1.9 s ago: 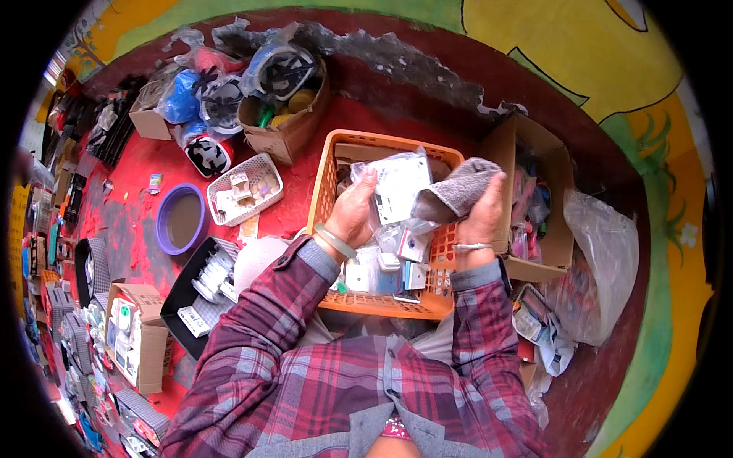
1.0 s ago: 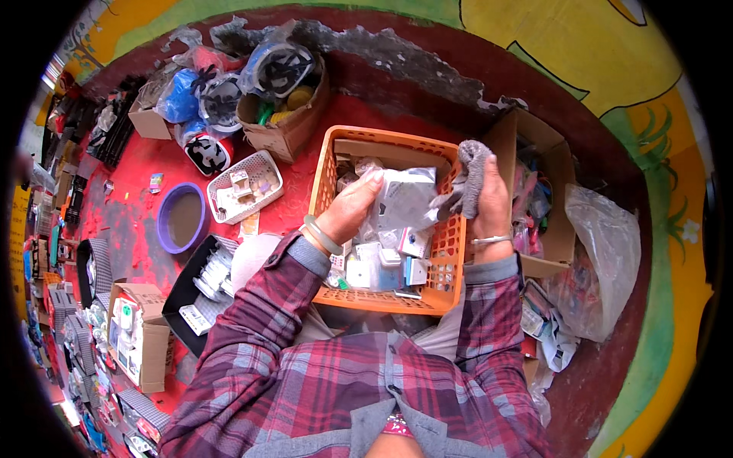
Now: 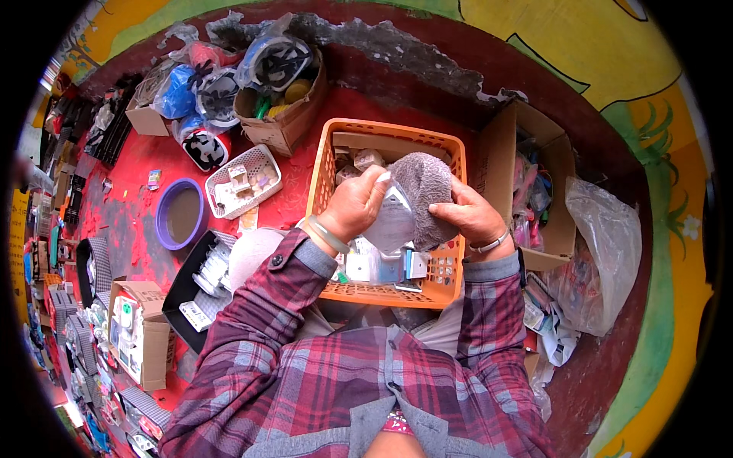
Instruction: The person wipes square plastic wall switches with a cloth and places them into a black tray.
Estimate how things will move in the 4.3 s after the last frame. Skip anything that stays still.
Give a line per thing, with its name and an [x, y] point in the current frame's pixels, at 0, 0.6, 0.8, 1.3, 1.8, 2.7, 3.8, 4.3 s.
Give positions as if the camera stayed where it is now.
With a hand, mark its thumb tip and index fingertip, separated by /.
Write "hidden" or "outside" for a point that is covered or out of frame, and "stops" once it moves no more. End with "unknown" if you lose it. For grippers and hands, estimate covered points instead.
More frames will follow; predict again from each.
square white wall switch in clear plastic bag: [392, 220] [392, 231] [392, 229] [383, 212] [386, 223] [369, 201] [350, 171] [356, 160]
gray cleaning cloth: [427, 197] [407, 210] [413, 213] [435, 203] [408, 200] [394, 188] [378, 200] [435, 186]
left hand: [388, 182]/[389, 178] [388, 201]/[389, 195] [393, 203]/[390, 201] [368, 174]/[366, 178] [384, 187]/[378, 188] [354, 156]/[353, 163] [311, 154]/[333, 152] [313, 146]/[334, 142]
right hand: [430, 206]/[415, 174] [407, 215]/[405, 196] [413, 213]/[403, 199] [438, 200]/[423, 177] [402, 203]/[402, 189] [401, 206]/[386, 182] [381, 225]/[369, 195] [465, 176]/[455, 157]

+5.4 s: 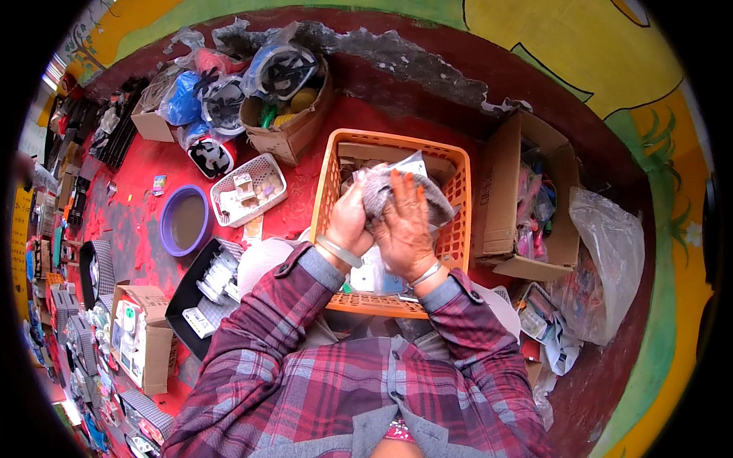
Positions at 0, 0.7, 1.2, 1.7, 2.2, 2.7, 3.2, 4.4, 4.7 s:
square white wall switch in clear plastic bag: [401, 175] [399, 187] [417, 181] [394, 163] [415, 167] [409, 210] [394, 217] [402, 201] [388, 185]
gray cleaning cloth: [408, 198] [441, 190] [456, 176] [406, 203] [403, 197] [471, 178] [477, 198] [459, 200] [469, 196]
left hand: [365, 174]/[388, 167] [359, 163]/[390, 160] [369, 177]/[379, 173] [369, 180]/[392, 157] [399, 208]/[406, 175] [388, 217]/[413, 185] [367, 204]/[398, 185] [374, 190]/[404, 170] [359, 178]/[386, 156]
right hand: [378, 218]/[383, 192] [459, 172]/[437, 159] [444, 180]/[455, 164] [399, 223]/[400, 206] [388, 220]/[397, 179] [481, 171]/[483, 166] [527, 189]/[473, 165] [476, 184]/[465, 171] [456, 207]/[460, 172]

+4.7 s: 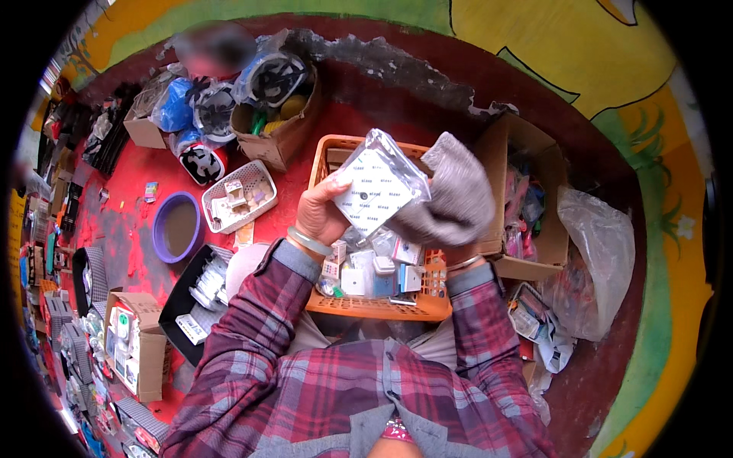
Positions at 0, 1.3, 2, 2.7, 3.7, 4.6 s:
square white wall switch in clear plastic bag: [374, 188] [392, 228] [392, 223] [367, 192] [388, 206] [391, 180]
gray cleaning cloth: [454, 197] [437, 208] [444, 202] [445, 204] [445, 205] [417, 214]
left hand: [346, 181]/[372, 160] [393, 208]/[397, 203] [391, 209]/[392, 197] [354, 178]/[362, 168] [374, 194]/[375, 187] [373, 184]/[370, 177]
right hand: [441, 208]/[445, 174] [423, 201]/[419, 182] [426, 194]/[426, 174] [460, 178]/[443, 168] [421, 196]/[430, 176] [425, 192]/[412, 177]

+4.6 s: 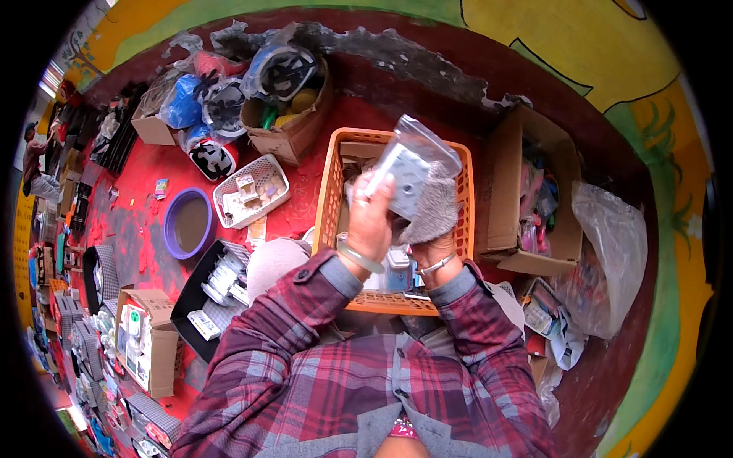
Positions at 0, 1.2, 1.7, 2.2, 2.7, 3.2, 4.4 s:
square white wall switch in clear plastic bag: [405, 174] [390, 184] [411, 196] [397, 192] [412, 224] [387, 183] [240, 313]
gray cleaning cloth: [433, 208] [416, 217] [456, 195] [450, 206] [454, 211] [423, 217] [469, 252]
left hand: [387, 178]/[385, 171] [394, 192]/[409, 183] [398, 191]/[409, 183] [367, 163]/[400, 163] [403, 187]/[419, 189] [359, 162]/[383, 160] [238, 320]/[238, 318]
right hand: [441, 186]/[427, 171] [393, 205]/[409, 173] [433, 178]/[433, 177] [412, 198]/[416, 178] [443, 181]/[420, 168] [417, 194]/[410, 177] [468, 216]/[462, 221]

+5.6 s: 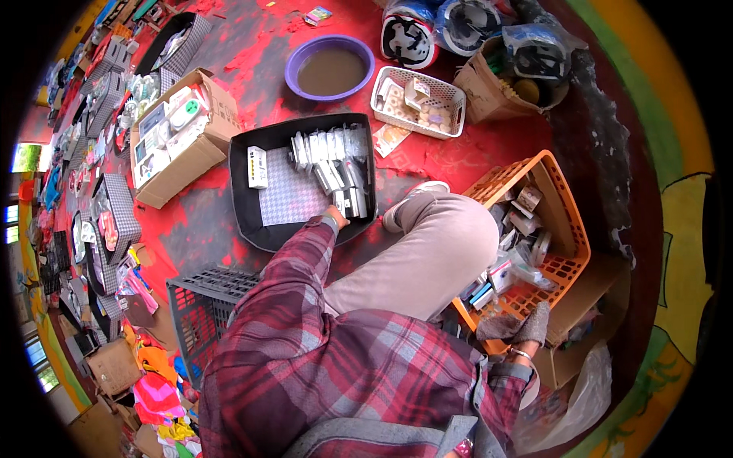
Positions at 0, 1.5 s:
gray cleaning cloth: [518, 326] [585, 358]
left hand: [349, 222]/[334, 211] [531, 254]/[531, 243]
right hand: [544, 305]/[534, 302] [607, 364]/[611, 350]

